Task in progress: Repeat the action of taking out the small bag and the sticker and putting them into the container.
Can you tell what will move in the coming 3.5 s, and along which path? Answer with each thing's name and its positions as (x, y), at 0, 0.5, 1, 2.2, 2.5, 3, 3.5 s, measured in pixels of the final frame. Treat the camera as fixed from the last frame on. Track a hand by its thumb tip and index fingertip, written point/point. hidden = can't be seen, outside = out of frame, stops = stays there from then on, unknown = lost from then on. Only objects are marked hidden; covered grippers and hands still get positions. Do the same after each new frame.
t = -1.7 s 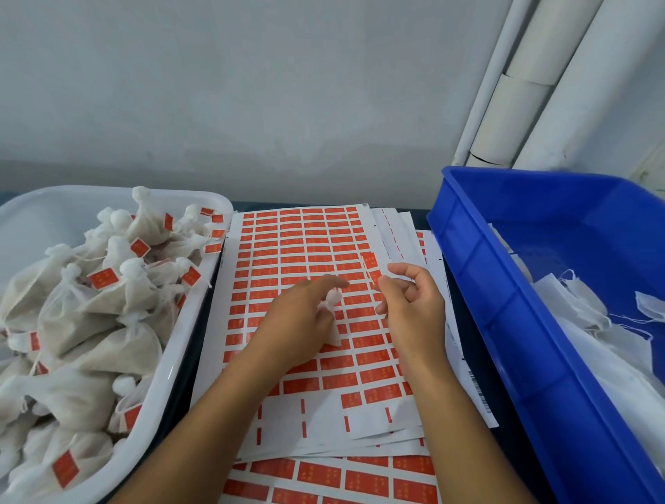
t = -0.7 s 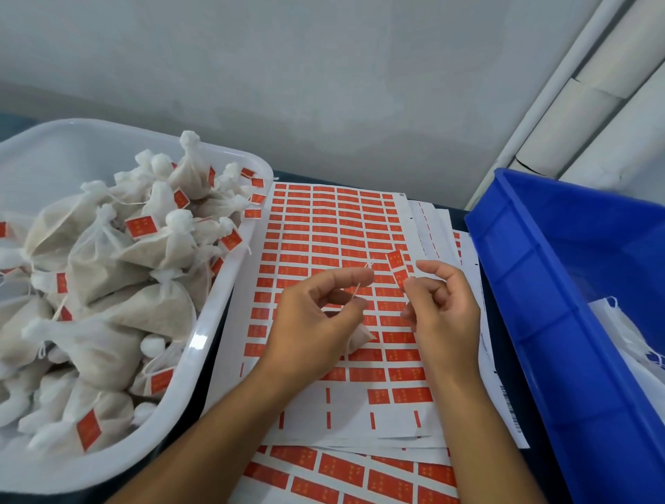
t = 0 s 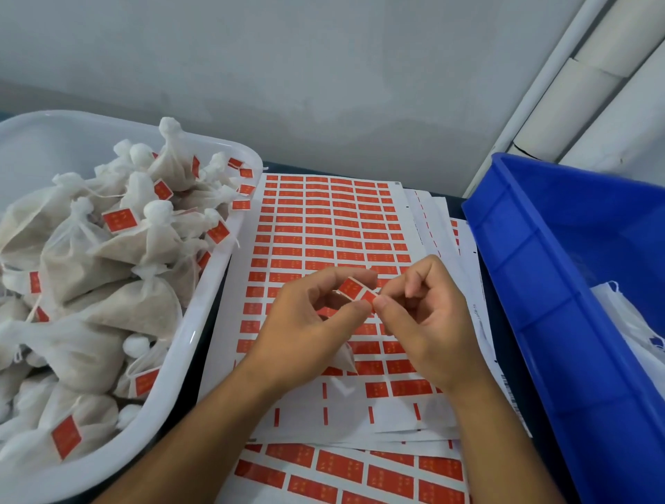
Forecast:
small white drawstring bag: (343, 355) (344, 356) (341, 358) (344, 317) (336, 314) (328, 309) (336, 332)
red sticker label: (359, 292) (360, 295) (362, 294) (378, 274) (374, 273) (362, 279) (361, 280)
left hand: (370, 295)/(380, 277) (364, 295)/(378, 281) (373, 296)/(371, 257) (388, 302)/(377, 264) (374, 289)/(368, 274) (359, 282)/(358, 274) (358, 281)/(362, 284)
right hand: (373, 300)/(397, 295) (374, 300)/(392, 292) (372, 292)/(369, 283) (390, 266)/(405, 261) (385, 268)/(401, 264) (374, 271)/(393, 251) (372, 278)/(365, 265)

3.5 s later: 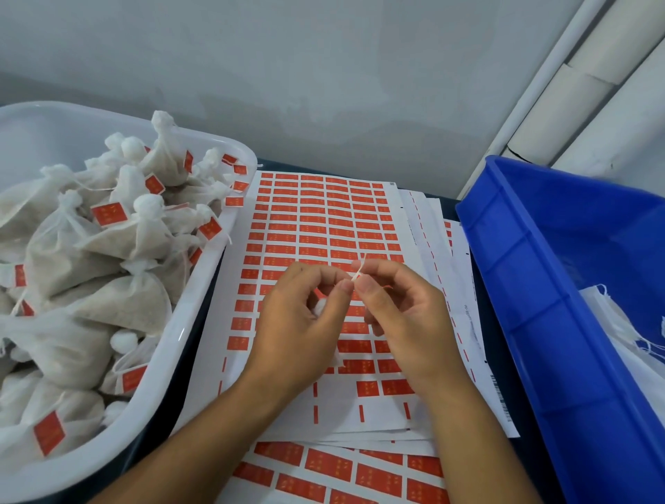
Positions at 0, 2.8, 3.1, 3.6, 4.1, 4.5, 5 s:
small white drawstring bag: hidden hidden hidden (588, 318) (601, 255) (464, 167) (334, 284)

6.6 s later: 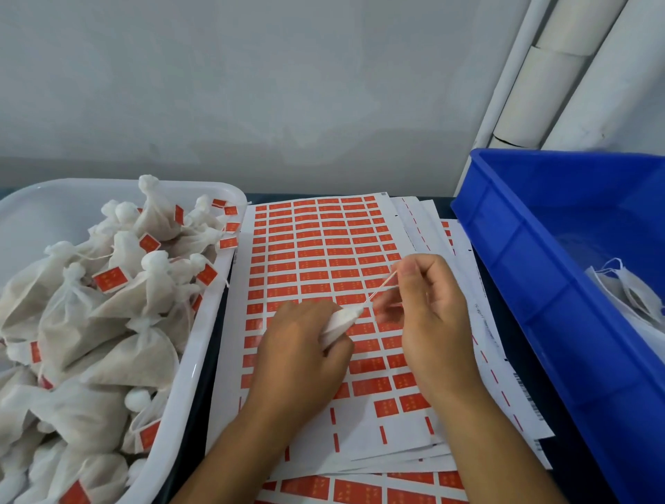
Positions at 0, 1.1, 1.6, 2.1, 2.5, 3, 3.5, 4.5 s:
small white drawstring bag: (339, 324) (338, 306) (323, 296) (335, 317) (361, 354) (350, 345) (324, 338) (363, 312)
left hand: (353, 328)/(350, 319) (321, 289)/(365, 303) (312, 280)/(331, 287) (364, 331)/(357, 335) (351, 317)/(377, 349) (340, 299)/(364, 351) (316, 288)/(346, 318) (355, 306)/(359, 307)
right hand: (410, 262)/(390, 271) (328, 312)/(317, 317) (356, 293)/(347, 295) (349, 303)/(345, 318) (345, 313)/(337, 310) (343, 322)/(350, 310) (331, 339)/(318, 312) (370, 293)/(358, 289)

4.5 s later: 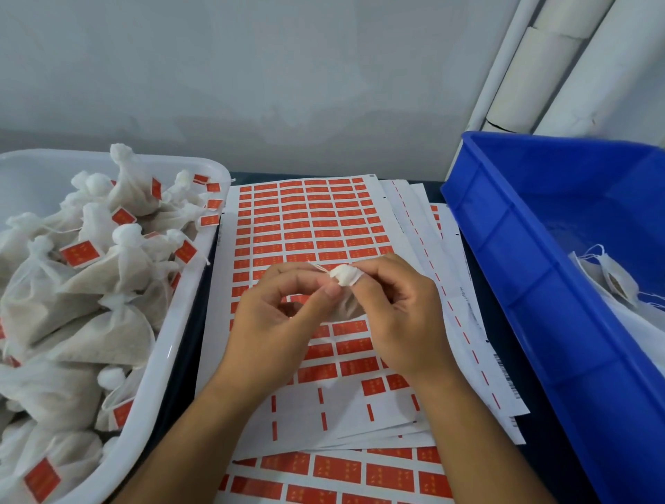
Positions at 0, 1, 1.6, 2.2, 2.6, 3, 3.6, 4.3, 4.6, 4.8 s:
small white drawstring bag: (346, 291) (338, 301) (345, 300) (334, 305) (334, 305) (321, 307) (328, 308) (286, 332) (283, 342) (286, 328)
left hand: (337, 285)/(343, 287) (331, 284)/(330, 283) (336, 292)/(332, 278) (325, 298)/(319, 305) (310, 294)/(321, 311) (290, 289)/(295, 299) (287, 280)/(293, 289) (267, 270)/(285, 279) (269, 263)/(289, 274) (266, 255)/(285, 262)
right hand: (354, 272)/(341, 269) (344, 275)/(323, 290) (345, 273)/(331, 297) (334, 281)/(329, 284) (334, 277)/(330, 275) (307, 310)/(310, 267) (320, 299)/(323, 283) (415, 290)/(433, 273) (420, 295)/(433, 280) (423, 282)/(432, 267)

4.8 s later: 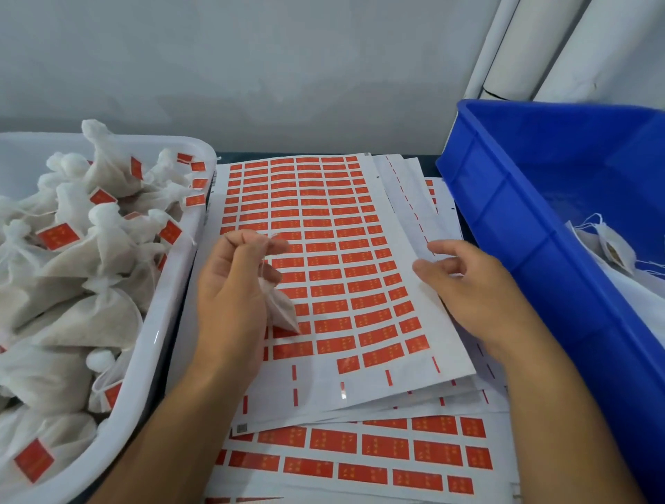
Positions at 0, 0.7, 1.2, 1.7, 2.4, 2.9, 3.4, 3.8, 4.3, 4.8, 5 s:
small white drawstring bag: (277, 307) (255, 277) (255, 277) (255, 277) (255, 277) (255, 277) (255, 277) (255, 277) (255, 277) (255, 277) (263, 272)
red sticker label: hidden hidden hidden hidden hidden hidden (336, 313) (327, 288) (345, 303) (347, 276) (345, 275)
sheet of red stickers: (306, 267) (299, 270) (295, 273) (294, 273) (294, 274) (296, 273) (297, 273) (304, 267) (296, 270) stops
left hand: (253, 233)/(273, 240) (366, 297)/(351, 308) (373, 319)/(347, 339) (357, 311)/(351, 343) (359, 320)/(350, 353) (361, 317)/(360, 332) (341, 305)/(337, 319) (320, 280)/(319, 294) (349, 311)/(342, 318) (280, 259)/(259, 219) (281, 261)/(263, 220)
right hand: (416, 257)/(426, 242) (401, 279)/(379, 240) (371, 285)/(355, 293) (370, 287)/(354, 298) (363, 296)/(355, 297) (376, 292)/(366, 294) (396, 294)/(394, 306) (430, 280)/(446, 282) (351, 303)/(346, 293) (358, 270)/(364, 275) (353, 270)/(363, 267)

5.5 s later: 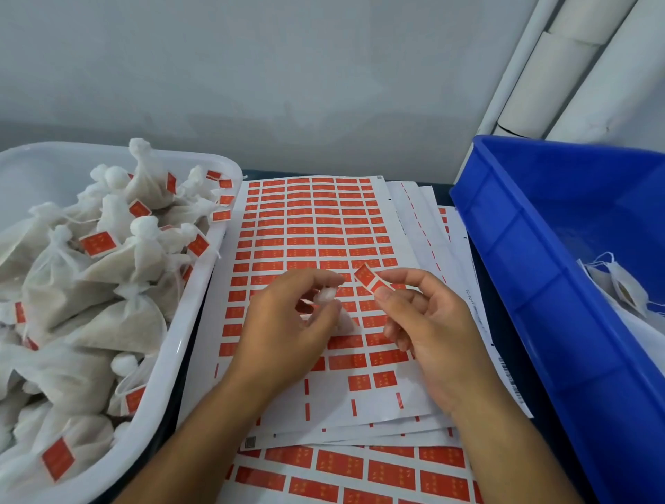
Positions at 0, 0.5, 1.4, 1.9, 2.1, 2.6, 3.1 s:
small white drawstring bag: (337, 315) (336, 323) (352, 370) (350, 368) (349, 368) (343, 333) (338, 325)
red sticker label: (372, 281) (377, 277) (355, 303) (352, 303) (354, 304) (358, 301) (368, 285)
left hand: (340, 299)/(344, 280) (346, 294)/(347, 265) (370, 314)/(380, 283) (355, 306)/(363, 268) (357, 307)/(365, 269) (374, 314)/(368, 268) (375, 305)/(363, 283)
right hand: (380, 284)/(383, 276) (384, 280)/(377, 280) (364, 303)/(382, 305) (363, 299)/(370, 284) (361, 299)/(361, 288) (370, 294)/(368, 289) (381, 283)/(392, 277)

